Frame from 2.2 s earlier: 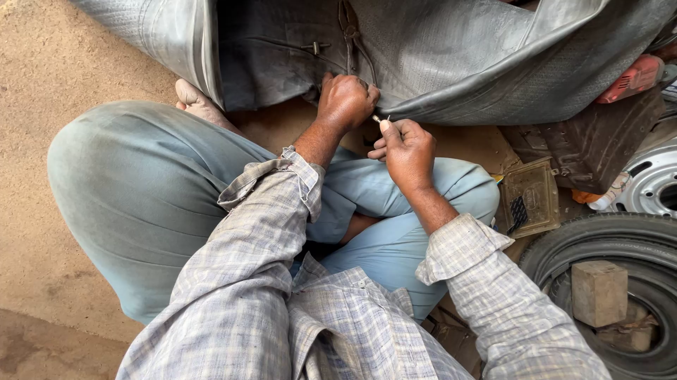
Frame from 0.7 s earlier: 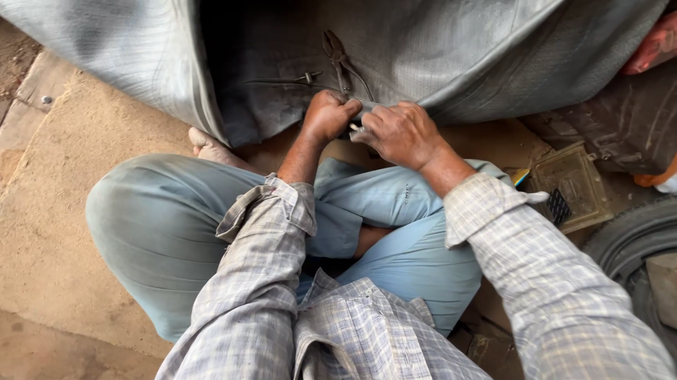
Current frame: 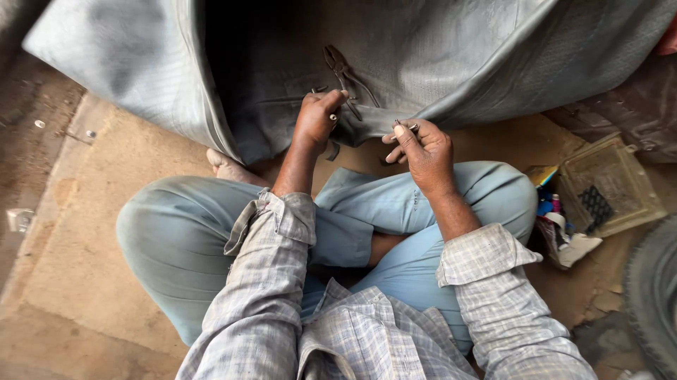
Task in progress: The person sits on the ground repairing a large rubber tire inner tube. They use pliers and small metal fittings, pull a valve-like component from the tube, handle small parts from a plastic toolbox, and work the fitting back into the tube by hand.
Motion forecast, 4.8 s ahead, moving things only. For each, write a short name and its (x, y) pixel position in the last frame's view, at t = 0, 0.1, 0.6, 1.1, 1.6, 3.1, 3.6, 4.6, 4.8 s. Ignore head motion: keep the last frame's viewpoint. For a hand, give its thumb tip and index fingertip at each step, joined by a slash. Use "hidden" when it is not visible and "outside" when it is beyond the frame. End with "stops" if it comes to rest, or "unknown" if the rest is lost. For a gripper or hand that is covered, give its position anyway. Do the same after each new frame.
long bent metal valve stem: (333, 117) (323, 115) (308, 94) (304, 86) (307, 89) (347, 134) (319, 147) (287, 135) (283, 132)
red and white glue tube: hidden hidden hidden hidden hidden (593, 238) (593, 238) (539, 205) (531, 199)
left hand: (342, 94)/(337, 113) (336, 90)/(332, 106) (320, 71)/(312, 96) (317, 66)/(310, 92) (321, 70)/(313, 95) (331, 110)/(330, 121) (299, 117)/(313, 128) (292, 165)/(268, 168) (282, 162)/(268, 170)
right hand: (399, 128)/(394, 129) (396, 127)/(392, 128) (396, 130)/(390, 130) (395, 131)/(388, 132) (392, 128)/(388, 131) (372, 115)/(372, 100) (391, 123)/(392, 108) (538, 209)/(544, 208) (548, 211)/(546, 212)

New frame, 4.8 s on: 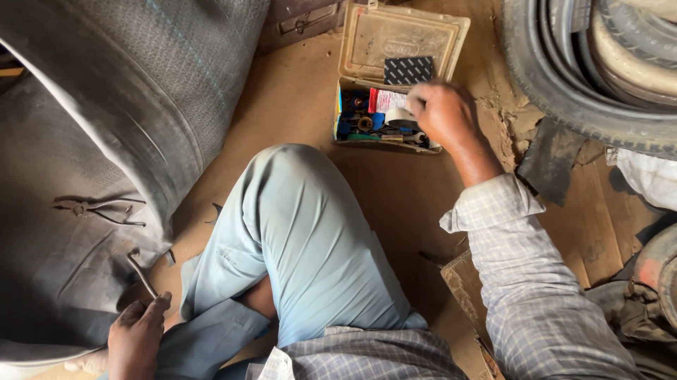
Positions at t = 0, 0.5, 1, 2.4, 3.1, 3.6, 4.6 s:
red and white glue tube: (387, 101) (387, 101) (387, 101) (387, 101) (382, 122) stops
white tape roll: (400, 117) (396, 110) (409, 96) (389, 114) (371, 130) stops
left hand: (166, 296)/(165, 310) (158, 296)/(162, 308) (157, 296)/(162, 306) stops
right hand: (415, 93)/(414, 95) (407, 128)/(391, 114) (410, 133)/(389, 112) (400, 128)/(399, 110) (415, 130)/(399, 123) (428, 100)/(424, 88) (410, 126)/(402, 111)

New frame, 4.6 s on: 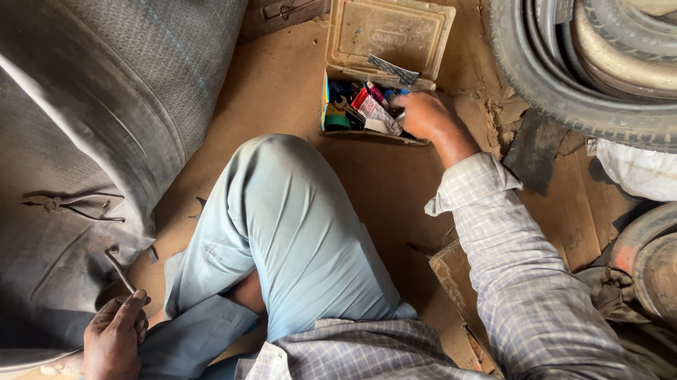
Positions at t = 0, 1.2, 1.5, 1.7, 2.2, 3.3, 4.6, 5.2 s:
long bent metal valve stem: (121, 272) (121, 272) (120, 273) (122, 270) (123, 274) (127, 271) (101, 248) (149, 217)
red and white glue tube: (373, 111) (374, 86) (376, 93) stops
left hand: (139, 293)/(145, 303) (138, 296)/(145, 305) (136, 295)/(144, 304) (138, 294)/(144, 302) (139, 297)/(146, 305) (146, 291)/(152, 300) (108, 244)/(107, 238) (155, 214)/(146, 205)
right hand: (403, 117)/(396, 101) (398, 91)/(413, 92) (396, 121)/(387, 119) (393, 132)/(364, 127) (391, 115)/(381, 107) (352, 122)/(363, 115) outside (145, 195)/(143, 190)

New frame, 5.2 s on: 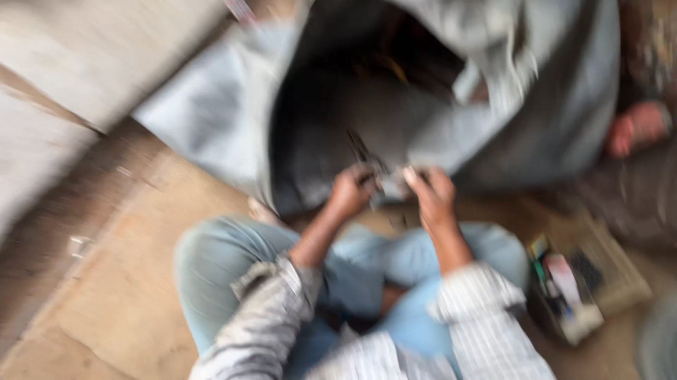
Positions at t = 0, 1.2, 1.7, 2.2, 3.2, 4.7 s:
long bent metal valve stem: (372, 177) (384, 169) (387, 171) (384, 174) stops
right hand: (410, 174)/(410, 171) (389, 176)/(397, 160) (383, 176)/(396, 166) (388, 173)/(400, 175) (388, 181)/(394, 165) (388, 183)/(400, 183)

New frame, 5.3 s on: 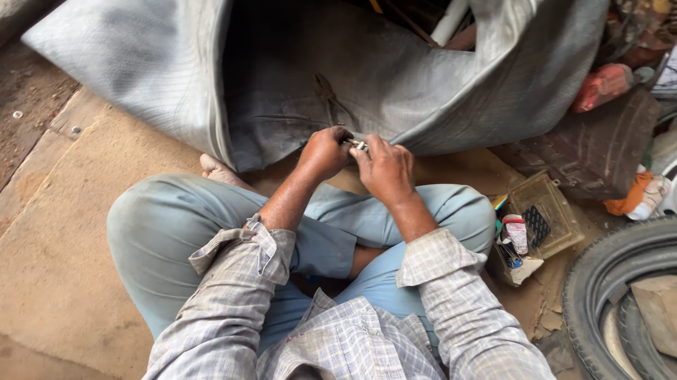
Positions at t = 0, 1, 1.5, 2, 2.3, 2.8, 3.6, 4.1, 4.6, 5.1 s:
long bent metal valve stem: (349, 141) (353, 151) (353, 152) (352, 153) (353, 156) (353, 154) (352, 151) (350, 151) (350, 151) (351, 146)
small silver valve tool: (361, 146) (366, 157) (361, 160) (363, 159) (360, 163) (361, 160) (359, 157) (358, 157) (358, 158) (363, 152)
left hand: (351, 143)/(349, 136) (353, 152)/(345, 144) (353, 155)/(343, 147) (350, 156)/(342, 147) (350, 156)/(342, 146) (350, 156)/(341, 147) (353, 153)/(344, 144) (348, 153)/(340, 145) (350, 151)/(341, 144) (348, 147)/(343, 140)
right hand: (354, 149)/(364, 142) (357, 162)/(374, 157) (355, 168)/(364, 157) (368, 151)/(367, 168) (360, 158)/(364, 168) (354, 166)/(367, 165) (364, 152)/(358, 165) (362, 149)/(364, 164) (361, 151)/(362, 164) (353, 155)/(365, 153)

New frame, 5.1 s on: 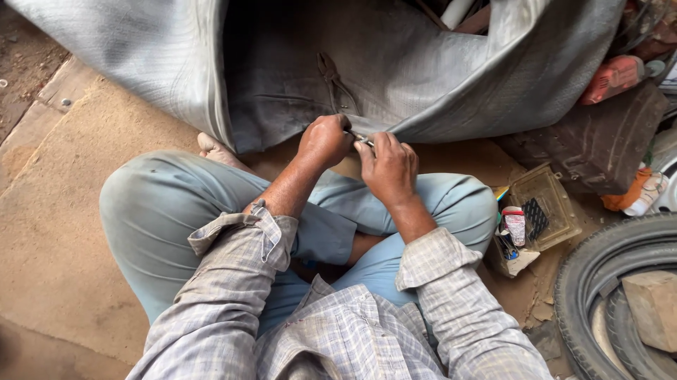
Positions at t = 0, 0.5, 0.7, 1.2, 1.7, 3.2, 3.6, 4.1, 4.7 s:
metal pliers: (331, 76) (331, 76) (331, 76) (327, 67) (451, 88) (330, 220) stops
long bent metal valve stem: (354, 135) (358, 136) (339, 107) (333, 87) (354, 109) (354, 144) (354, 144) (354, 141) (341, 139)
small silver valve tool: (367, 141) (370, 141) (349, 102) (343, 79) (365, 105) (363, 155) (366, 157) (372, 151) (356, 147)
left hand: (351, 136)/(346, 128) (348, 136)/(345, 127) (342, 110)/(336, 110) (337, 91)/(326, 96) (357, 110)/(326, 97) (354, 149)/(342, 133) (354, 149)/(343, 133) (353, 145)/(341, 128) (332, 137)/(325, 129)
right hand: (358, 144)/(370, 142) (374, 118)/(370, 143) (373, 78)/(371, 97) (343, 95)/(350, 77) (427, 118)/(420, 122) (357, 162)/(365, 145) (359, 160)/(364, 150) (366, 152)/(373, 144) (361, 148)/(369, 160)

